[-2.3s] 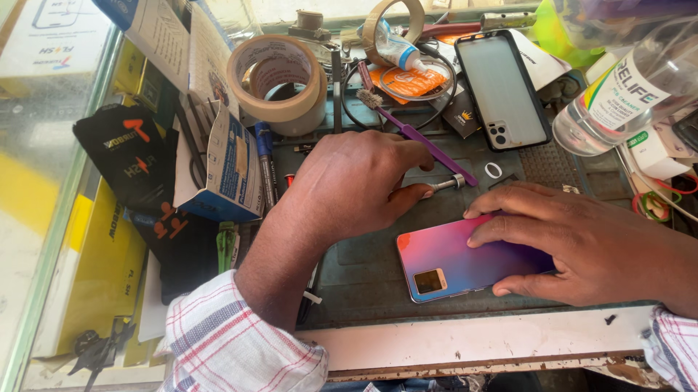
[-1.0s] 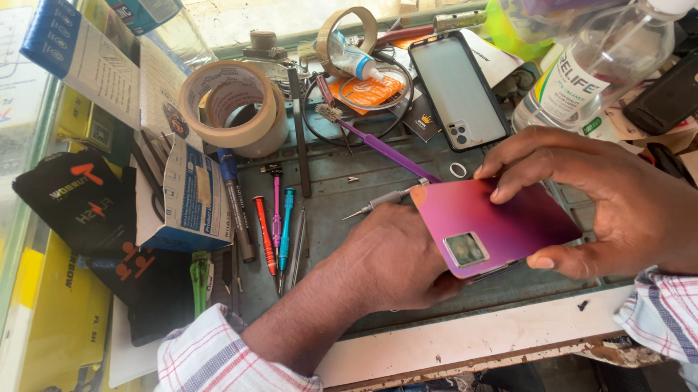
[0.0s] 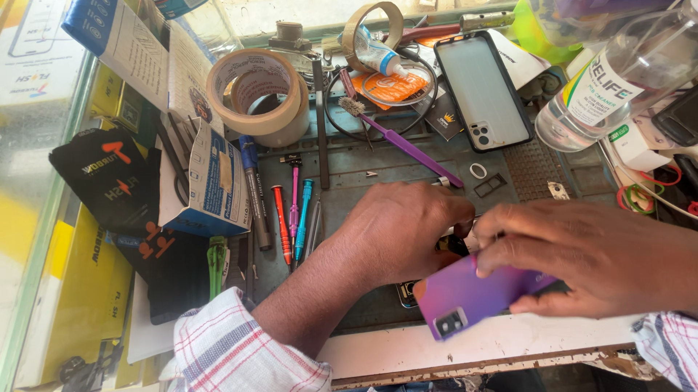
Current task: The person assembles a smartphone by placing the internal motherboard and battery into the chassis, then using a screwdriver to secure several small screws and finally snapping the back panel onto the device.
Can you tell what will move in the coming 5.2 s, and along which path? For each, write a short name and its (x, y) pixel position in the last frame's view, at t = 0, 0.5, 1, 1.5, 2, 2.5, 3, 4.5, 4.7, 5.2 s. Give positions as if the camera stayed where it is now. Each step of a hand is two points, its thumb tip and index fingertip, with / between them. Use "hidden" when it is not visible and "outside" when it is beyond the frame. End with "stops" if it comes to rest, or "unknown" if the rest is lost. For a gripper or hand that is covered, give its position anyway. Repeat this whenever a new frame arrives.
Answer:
purple-pink phone back panel: (485, 290) (474, 256) (468, 258) (467, 259) (467, 257) (465, 255) (471, 261) (496, 247) (503, 247) (504, 219)
smartphone body with battery and screen: (438, 278) (465, 274) (468, 264) (466, 263) (466, 262) (465, 260) (470, 265) (486, 222) (496, 218) (514, 203)
left hand: (455, 263)/(455, 231) (432, 218)/(437, 206) (417, 236)/(408, 224) (408, 258)/(399, 233) (409, 261)/(400, 233) (408, 257)/(404, 232) (427, 288)/(421, 236) (487, 292)/(490, 188) (496, 279)/(496, 169) (444, 259)/(498, 145)
right hand: (522, 314)/(488, 266) (498, 291)/(470, 235) (493, 293)/(459, 245) (490, 296)/(449, 253) (493, 296)/(456, 244) (507, 291)/(463, 234) (507, 289)/(473, 221) (535, 230)/(524, 210) (528, 229)/(527, 205) (528, 222)/(524, 162)

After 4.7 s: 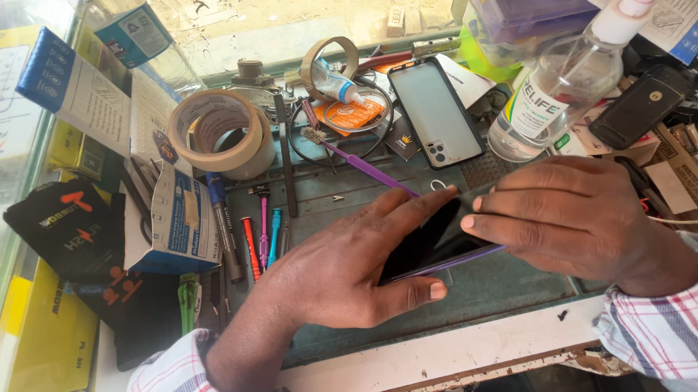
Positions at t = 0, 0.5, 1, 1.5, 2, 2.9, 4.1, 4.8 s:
purple-pink phone back panel: (453, 262) (452, 236) (451, 210) (450, 185) (445, 193) (445, 185) (451, 195) (449, 218)
smartphone body with battery and screen: (449, 234) (468, 217) (463, 236) (450, 198) (445, 194) (445, 196) (452, 211) (446, 229)
left hand: (444, 295)/(443, 188) (403, 278)/(440, 166) (402, 273)/(477, 189) (412, 212)/(403, 117) (401, 210)/(395, 184) (378, 182)/(385, 136) (405, 235)/(405, 183) (413, 251)/(412, 196)
right hand: (478, 242)/(470, 221) (482, 234)/(465, 180) (477, 236)/(459, 207) (482, 213)/(477, 181) (481, 210)/(479, 177) (487, 213)/(483, 190) (480, 233)/(460, 191) (474, 271)/(431, 196)

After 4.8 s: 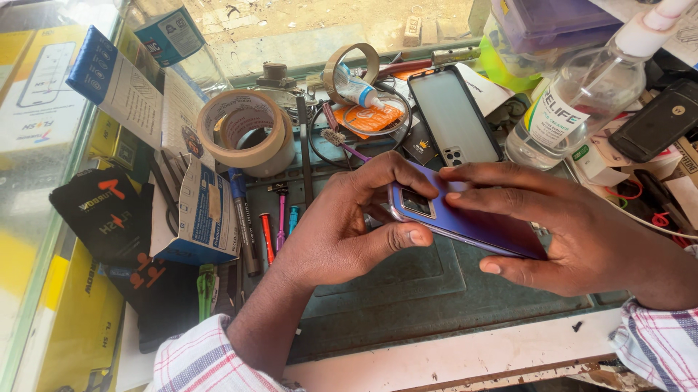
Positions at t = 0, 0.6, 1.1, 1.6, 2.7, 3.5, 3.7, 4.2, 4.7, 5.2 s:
purple-pink phone back panel: (464, 216) (465, 224) (469, 228) (462, 229) (478, 228) (476, 249) (472, 248) (474, 249) (502, 248) hidden
smartphone body with battery and screen: (460, 226) (461, 234) (464, 236) (457, 235) (475, 232) (471, 251) (470, 250) (471, 251) (481, 253) (473, 254)
left hand: (429, 243)/(428, 194) (442, 261)/(437, 210) (451, 277)/(443, 215) (454, 258)/(434, 212) (445, 226)/(419, 216) (420, 243)/(428, 216) (419, 243)/(423, 216) (420, 244)/(421, 218) (422, 232)/(401, 223) (417, 229)/(388, 233)
right hand: (485, 271)/(447, 195) (478, 287)/(448, 181) (475, 278)/(442, 186) (483, 274)/(441, 195) (497, 244)/(429, 211) (490, 268)/(439, 230) (492, 267)/(441, 242) (492, 269)/(441, 247) (503, 233)/(439, 264) (492, 220)/(435, 268)

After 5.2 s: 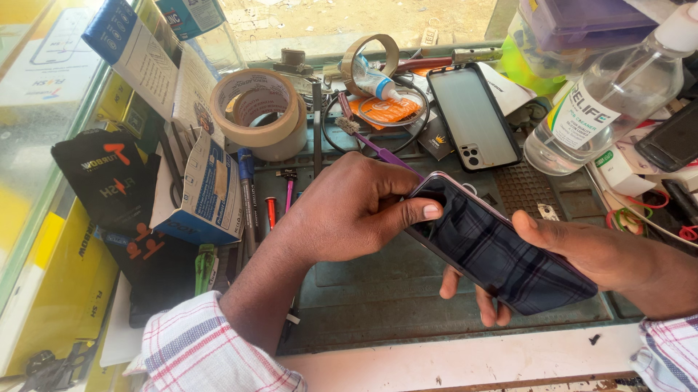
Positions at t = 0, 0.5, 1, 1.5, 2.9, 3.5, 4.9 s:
smartphone body with battery and screen: (497, 244) (497, 242) (496, 239) (499, 234) (526, 206) stops
left hand: (441, 211)/(406, 217) (440, 210)/(401, 216) (439, 205)/(394, 215) (436, 194)/(397, 210) (416, 185)/(419, 160) unknown
right hand: (521, 208)/(452, 261) (522, 207)/(453, 264) (526, 201)/(454, 254) (523, 200)/(458, 253) (566, 180)/(489, 236) (567, 187)/(481, 225) (569, 184)/(485, 227)

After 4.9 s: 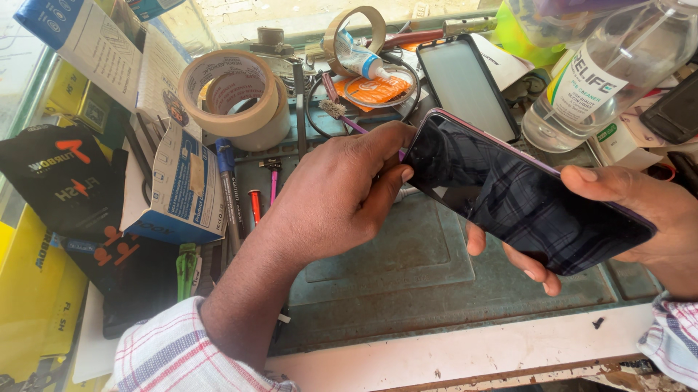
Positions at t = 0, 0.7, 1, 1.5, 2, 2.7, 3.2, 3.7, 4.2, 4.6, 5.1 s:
purple-pink phone back panel: hidden hidden hidden hidden hidden hidden (486, 250) (464, 263) (466, 264) (511, 240) (605, 156)
smartphone body with battery and screen: (523, 193) (527, 195) (532, 191) (525, 192) (528, 196) (523, 199) (471, 257) (453, 266) stops
left hand: (404, 173)/(410, 147) (407, 175)/(412, 144) (408, 174)/(412, 148) (404, 177)/(408, 149) (409, 180)/(414, 150) (406, 186)/(408, 159) (431, 209)/(424, 179) (404, 203)/(398, 184) (400, 202)/(397, 184) (396, 194)/(394, 176) (410, 205)/(408, 182)
right hand: (569, 164)/(479, 212) (565, 164)/(483, 223) (572, 159)/(480, 215) (572, 169)/(487, 218) (574, 175)/(485, 211) (565, 180)/(482, 215) (510, 300)/(447, 195) (486, 313)/(440, 218) (484, 312)/(441, 219) (537, 268)/(490, 212) (597, 180)/(541, 125)

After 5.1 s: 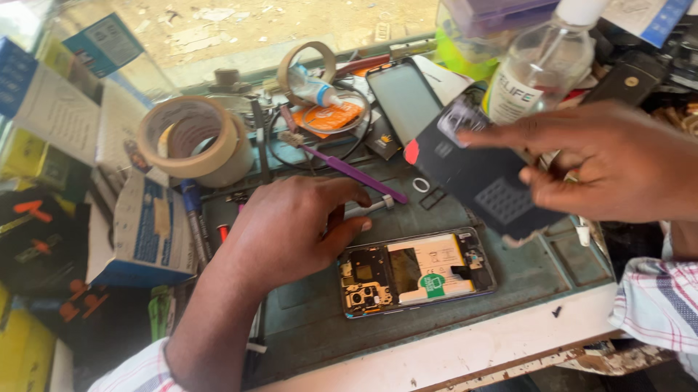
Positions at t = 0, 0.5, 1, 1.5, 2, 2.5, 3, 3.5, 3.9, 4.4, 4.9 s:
purple-pink phone back panel: (487, 174) (592, 206) (549, 221) (537, 218) (523, 237) stops
silver precision screwdriver: (363, 209) (363, 209) (363, 209) (363, 209) (363, 209) (362, 210) (362, 216) (370, 217) (417, 230) (503, 179) (507, 190)
small black camera frame: (432, 199) (432, 199) (432, 199) (432, 199) (432, 199) (472, 197) hidden hidden hidden hidden hidden
left hand: (361, 226)/(359, 204) (426, 332)/(412, 240) (410, 326)/(392, 242) (401, 326)/(390, 241) (406, 332)/(388, 243) (362, 221)/(346, 205) (353, 231)/(343, 212) (358, 231)/(346, 222) (402, 247)/(396, 228) (423, 333)/(407, 229) (398, 328)/(401, 244)
right hand: (529, 182)/(470, 139) (586, 194)/(555, 183) (545, 221)/(522, 200) (527, 199)/(538, 193) (498, 209)/(515, 198) (465, 211)/(466, 197) (514, 182)/(519, 180) (505, 241)/(514, 212) (456, 255)/(428, 205) (537, 181)/(527, 159) (506, 181)/(499, 152)

